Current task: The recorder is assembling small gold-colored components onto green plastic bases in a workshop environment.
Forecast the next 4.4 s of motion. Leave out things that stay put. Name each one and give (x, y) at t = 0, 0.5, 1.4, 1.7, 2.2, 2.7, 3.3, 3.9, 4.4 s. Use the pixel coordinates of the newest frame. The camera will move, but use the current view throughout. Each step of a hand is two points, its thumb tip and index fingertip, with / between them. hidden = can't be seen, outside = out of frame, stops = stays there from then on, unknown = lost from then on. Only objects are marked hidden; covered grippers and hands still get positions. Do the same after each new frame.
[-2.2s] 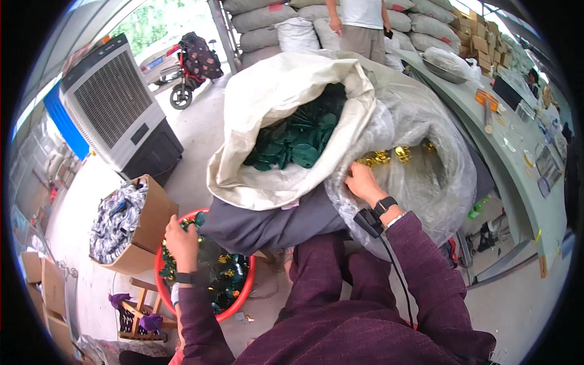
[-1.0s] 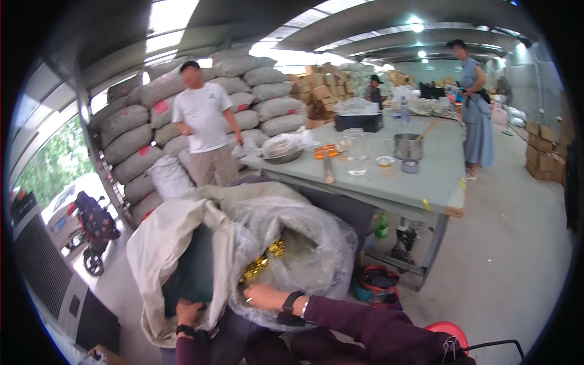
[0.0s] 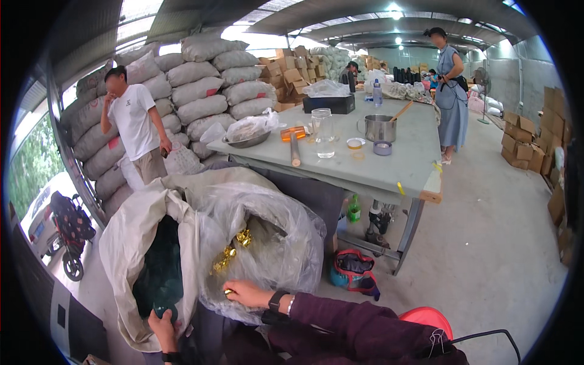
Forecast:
round green plastic base: (165, 310) (245, 314) (225, 327) (226, 329) outside hidden hidden hidden hidden
small gold component: (227, 292) (231, 286) (235, 322) (235, 329) outside hidden hidden hidden hidden
round green plastic base: hidden hidden hidden hidden hidden hidden (172, 302) (188, 301) (187, 303)
left hand: (169, 311)/(166, 308) (248, 319)/(247, 316) (232, 333)/(227, 329) (234, 342)/(228, 335) outside (164, 307)/(155, 290) (178, 311)/(176, 313) (201, 311)/(197, 312) (200, 309)/(197, 311)
right hand: (229, 296)/(227, 289) (229, 291)/(227, 285) (240, 327)/(230, 319) (235, 331)/(230, 329) (219, 274)/(216, 268) (216, 281)/(214, 274) (222, 279)/(220, 272) (235, 285)/(233, 283) (251, 283)/(248, 278)

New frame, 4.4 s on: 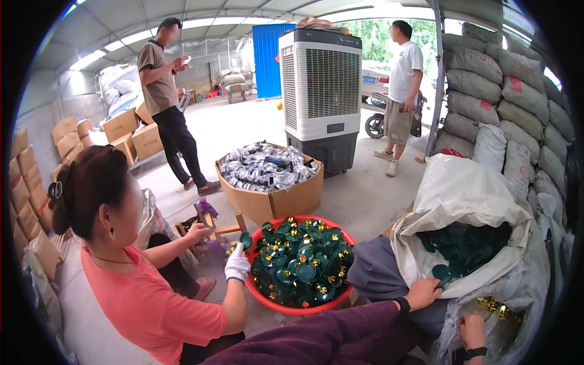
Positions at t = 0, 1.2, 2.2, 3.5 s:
round green plastic base: (442, 274) (442, 320) (349, 238) hidden
small gold component: (462, 320) (444, 327) (345, 237) hidden
small gold component: hidden hidden (475, 297) (466, 322)
left hand: (439, 288)/(435, 285) (431, 333)/(435, 326) (345, 239)/(344, 231) (436, 261)/(435, 258)
right hand: (461, 329)/(465, 324) (440, 326)/(441, 322) (471, 300)/(476, 295) (461, 324)/(467, 318)

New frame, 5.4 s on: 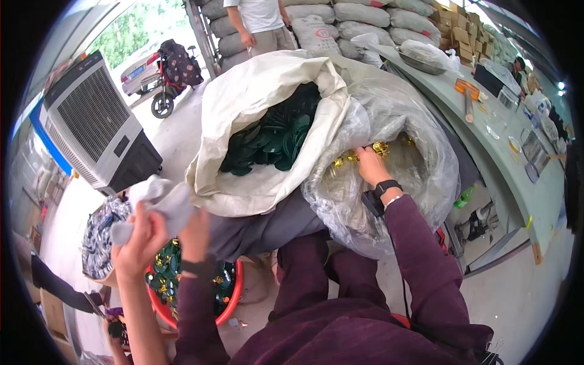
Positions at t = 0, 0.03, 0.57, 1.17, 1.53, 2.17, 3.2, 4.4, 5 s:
white work glove with green cuff: (157, 204) (157, 204) (157, 204) (256, 193) (264, 196) (295, 205) (287, 224) (280, 220) (275, 245)
left hand: (207, 211)/(198, 205) (218, 204)/(210, 200) (282, 229)/(277, 219) (249, 212)/(241, 205) (267, 211)/(264, 205) (281, 243)/(277, 242) (312, 220)/(305, 209) (324, 221)/(319, 222) (346, 231)/(339, 225)
right hand: (364, 160)/(360, 156) (362, 160)/(359, 156) (364, 170)/(359, 161) (348, 183)/(346, 166) (301, 215)/(305, 194) (316, 204)/(309, 191) (321, 235)/(325, 228) (332, 228)/(325, 218) (303, 199)/(290, 195)

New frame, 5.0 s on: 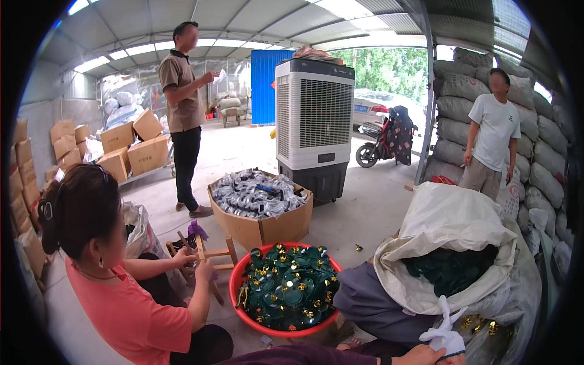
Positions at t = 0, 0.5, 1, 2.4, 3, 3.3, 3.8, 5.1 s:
white work glove with green cuff: (445, 336) (455, 334) (466, 330) (479, 322) (491, 317) (491, 316) (488, 321) (478, 344)
left hand: outside/(438, 360) outside outside/(457, 364) (452, 362)/(456, 358) (475, 357)/(478, 350) (483, 353)/(481, 346) outside outside/(447, 361)
right hand: (451, 325)/(447, 317) (463, 319)/(464, 307) (454, 327)/(448, 321) (477, 299)/(480, 284) (473, 312)/(493, 299) (475, 308)/(492, 303) (478, 308)/(497, 287) (494, 322)/(496, 302)

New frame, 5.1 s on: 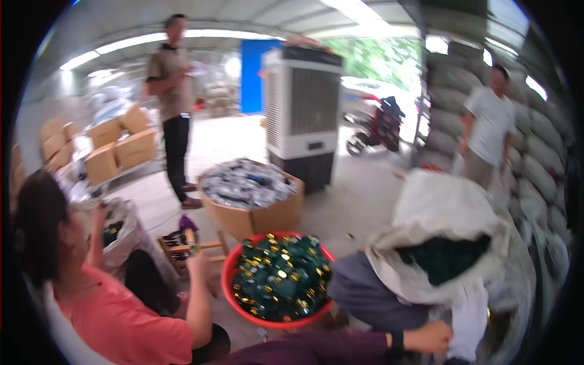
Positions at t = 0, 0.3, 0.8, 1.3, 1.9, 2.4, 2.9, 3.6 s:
white work glove with green cuff: (468, 321) (461, 312) (457, 327) (461, 327) (449, 324) (472, 324) (461, 323) (468, 317)
left hand: (442, 344)/(440, 340) (436, 340)/(432, 339) (440, 307)/(433, 313) (438, 308)/(432, 315) (425, 341)/(417, 348) (415, 307)/(415, 311) unknown
right hand: (481, 298)/(480, 280) (482, 289)/(475, 274) (469, 307)/(464, 290) (473, 308)/(468, 292) (470, 305)/(465, 283) (472, 314)/(475, 298) (460, 318)/(470, 304) (461, 315)/(470, 303)

